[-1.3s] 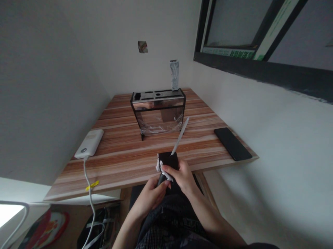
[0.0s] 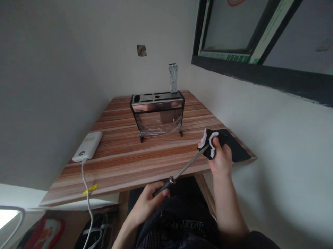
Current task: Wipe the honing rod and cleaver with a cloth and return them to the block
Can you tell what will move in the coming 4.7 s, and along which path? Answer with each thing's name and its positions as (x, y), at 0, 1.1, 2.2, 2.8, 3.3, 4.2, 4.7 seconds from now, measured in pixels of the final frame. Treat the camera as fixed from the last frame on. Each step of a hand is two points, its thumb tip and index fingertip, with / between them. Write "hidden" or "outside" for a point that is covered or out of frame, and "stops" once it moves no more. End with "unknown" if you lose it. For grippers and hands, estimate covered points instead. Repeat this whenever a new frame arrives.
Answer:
honing rod with black handle: (185, 168) (171, 153) (180, 170) (172, 155) (176, 155) (178, 172) (176, 165)
black cloth with white edge: (212, 142) (168, 161) (202, 145) (167, 162) (171, 163) (205, 149) (185, 155)
left hand: (169, 189)/(166, 198) (165, 178)/(165, 186) (166, 191)/(163, 201) (163, 180)/(164, 187) (165, 182)/(165, 189) (163, 192)/(160, 201) (165, 185)/(166, 192)
right hand: (214, 137)/(209, 136) (163, 163)/(163, 162) (206, 140)/(201, 139) (161, 166)/(162, 163) (166, 164)/(165, 163) (207, 145)/(204, 143) (181, 154)/(177, 155)

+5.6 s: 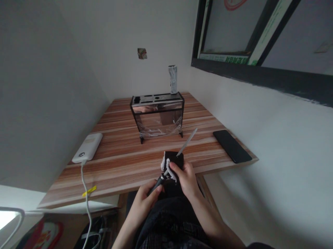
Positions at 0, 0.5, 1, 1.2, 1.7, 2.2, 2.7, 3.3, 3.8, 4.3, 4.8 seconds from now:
honing rod with black handle: (174, 160) (177, 173) (171, 158) (169, 156) (164, 150) (138, 125) (110, 86) (109, 40) (132, 22) (140, 41) (142, 46)
black cloth with white edge: (172, 163) (203, 146) (167, 164) (166, 162) (179, 153) (184, 146) (186, 147) (186, 149) (185, 149) stops
left hand: (163, 185)/(164, 193) (165, 193)/(163, 202) (164, 180)/(165, 188) (162, 178)/(163, 185) (152, 171)/(156, 180) (122, 149)/(124, 152) (85, 109)/(79, 113) (62, 16)/(60, 24) outside outside outside/(117, 3)
right hand: (170, 162)/(168, 162) (205, 141)/(200, 139) (167, 163)/(166, 163) (162, 165)/(161, 165) (179, 154)/(176, 153) (185, 147)/(186, 140) (191, 146)/(193, 137) (199, 144)/(190, 141) (198, 144)/(191, 142) stops

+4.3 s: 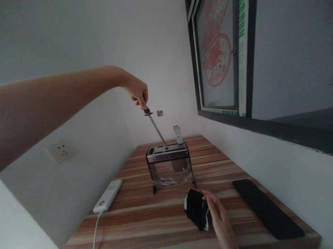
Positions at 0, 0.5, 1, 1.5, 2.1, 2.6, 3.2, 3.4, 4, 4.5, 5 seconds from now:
honing rod with black handle: (153, 122) (154, 124) (157, 126) (161, 132) (165, 144) (167, 149) stops
left hand: (143, 107)/(141, 108) (145, 110)/(143, 112) (148, 113)/(148, 112) (155, 120)/(156, 119) (162, 137)/(162, 135) (164, 142)/(164, 139) (165, 144)/(166, 141) stops
right hand: (209, 198)/(203, 196) (208, 199)/(203, 197) (208, 199)/(202, 197) (206, 200)/(202, 198) (206, 200)/(202, 202) stops

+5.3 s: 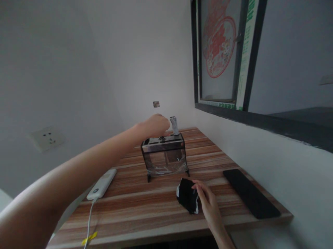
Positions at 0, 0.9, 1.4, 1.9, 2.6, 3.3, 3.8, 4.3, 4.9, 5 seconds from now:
black cloth with white edge: (188, 196) (168, 192) (170, 192) (171, 194) (172, 195) (173, 196) (173, 196) (173, 195) (166, 194) (161, 201)
steel cleaver with wrapped handle: (176, 133) (176, 133) (176, 133) (176, 133) (176, 136) (173, 131) (175, 117) (182, 93) (210, 137) (205, 165)
left hand: (168, 136)/(165, 132) (168, 184)/(165, 182) (169, 184)/(165, 182) (169, 186)/(166, 183) (170, 187)/(168, 185) (170, 188)/(168, 185) (170, 188)/(168, 185) (170, 188)/(169, 185) (164, 187)/(160, 187) (157, 190)/(156, 190)
right hand: (198, 186)/(194, 190) (176, 179)/(174, 179) (185, 150)/(183, 148) (171, 132)/(169, 134) (174, 124)/(173, 121) (170, 123)/(176, 125) (180, 104)/(183, 105) (199, 92)/(198, 86) (211, 160)/(215, 172) (209, 189)/(211, 201)

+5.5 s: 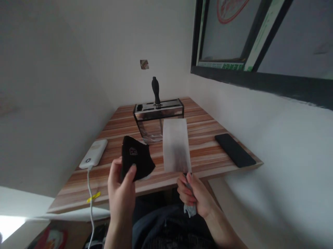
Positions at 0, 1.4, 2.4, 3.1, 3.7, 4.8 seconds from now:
black cloth with white edge: (137, 158) (167, 167) (166, 176) (164, 177) (163, 168) (165, 159)
steel cleaver with wrapped handle: (177, 154) (162, 151) (166, 152) (166, 155) (163, 152) (156, 143)
left hand: (135, 164)/(133, 159) (168, 190)/(181, 169) (149, 180)/(167, 170) (150, 183)/(166, 169) (156, 175)/(168, 162) (169, 171)/(176, 154)
right hand: (187, 174)/(186, 186) (172, 191)/(176, 189) (175, 190)/(178, 187) (173, 191)/(178, 187) (173, 190)/(176, 188) (174, 165)/(176, 171)

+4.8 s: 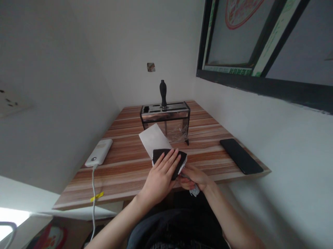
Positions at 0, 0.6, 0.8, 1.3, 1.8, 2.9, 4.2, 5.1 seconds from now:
black cloth with white edge: (170, 161) (163, 151) (154, 138) (154, 134) (170, 161) (168, 154) (148, 132) (170, 163)
steel cleaver with wrapped handle: (161, 145) (160, 139) (169, 153) (169, 154) (164, 145) (164, 142) (165, 155) (162, 147)
left hand: (174, 174)/(181, 157) (169, 162)/(175, 146) (162, 148)/(164, 133) (165, 143)/(165, 128) (178, 173)/(183, 156) (176, 167)/(180, 151) (158, 142)/(161, 126) (177, 178)/(184, 160)
right hand: (179, 169)/(180, 174) (180, 171)/(182, 175) (180, 170)/(184, 175) (180, 170)/(184, 175) (181, 166)/(182, 173) (179, 177)/(182, 172) (179, 184)/(182, 177) (179, 181)/(178, 176)

